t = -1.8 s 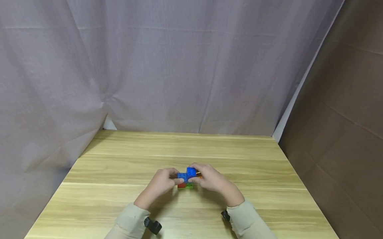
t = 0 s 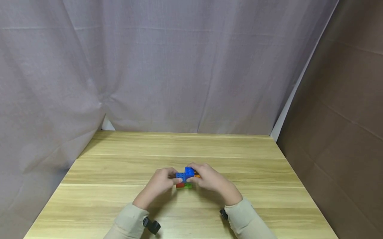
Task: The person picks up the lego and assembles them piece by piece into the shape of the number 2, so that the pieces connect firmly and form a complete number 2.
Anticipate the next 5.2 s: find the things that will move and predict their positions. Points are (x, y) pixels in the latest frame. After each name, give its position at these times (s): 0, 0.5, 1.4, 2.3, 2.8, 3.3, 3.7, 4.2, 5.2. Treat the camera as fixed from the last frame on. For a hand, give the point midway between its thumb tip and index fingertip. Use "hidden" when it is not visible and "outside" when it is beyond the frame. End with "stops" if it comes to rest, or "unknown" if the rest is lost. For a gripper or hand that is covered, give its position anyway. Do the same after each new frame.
right hand: (193, 174) (193, 174) (193, 175) (193, 175) (193, 175) (193, 175) (193, 175) (202, 170) (206, 176)

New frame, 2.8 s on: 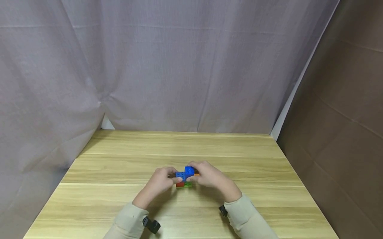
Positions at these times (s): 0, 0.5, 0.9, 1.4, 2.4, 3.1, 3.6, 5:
flat orange lego plate: (197, 175) (197, 175) (197, 175) (197, 175) (201, 175) (200, 172) (199, 169) (188, 164)
right hand: (193, 174) (192, 174) (193, 175) (202, 170) (206, 175) (204, 172) (203, 168) (193, 165)

